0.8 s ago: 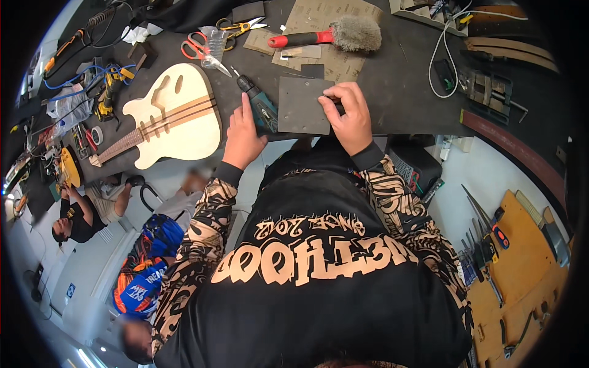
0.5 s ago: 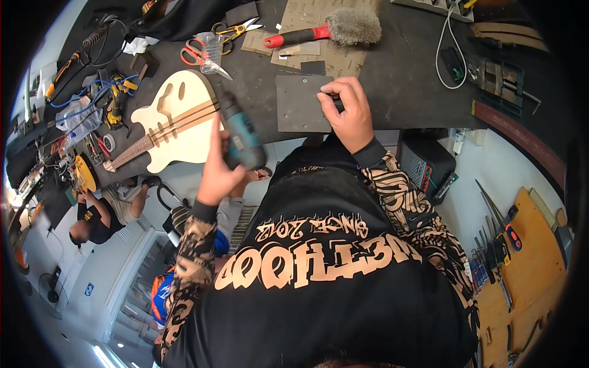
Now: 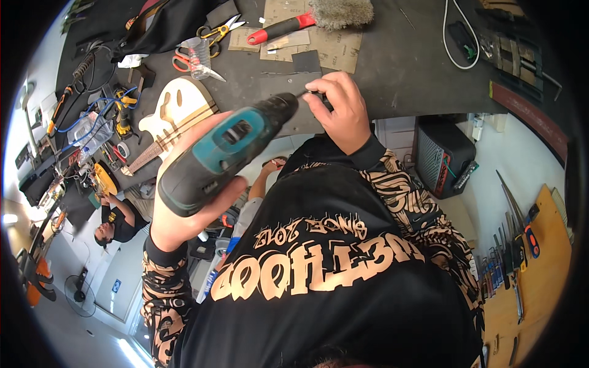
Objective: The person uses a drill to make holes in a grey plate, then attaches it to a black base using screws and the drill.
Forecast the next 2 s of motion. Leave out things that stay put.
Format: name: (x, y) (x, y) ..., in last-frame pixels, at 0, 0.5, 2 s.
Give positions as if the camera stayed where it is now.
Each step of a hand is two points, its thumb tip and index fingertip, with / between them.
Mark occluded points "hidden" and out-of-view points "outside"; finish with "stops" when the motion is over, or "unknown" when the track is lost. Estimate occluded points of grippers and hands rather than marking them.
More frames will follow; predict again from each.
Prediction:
teal and black cordless drill: (225, 149) (237, 135) hidden
left hand: (231, 182)/(228, 125) (241, 170)/(242, 114) unknown

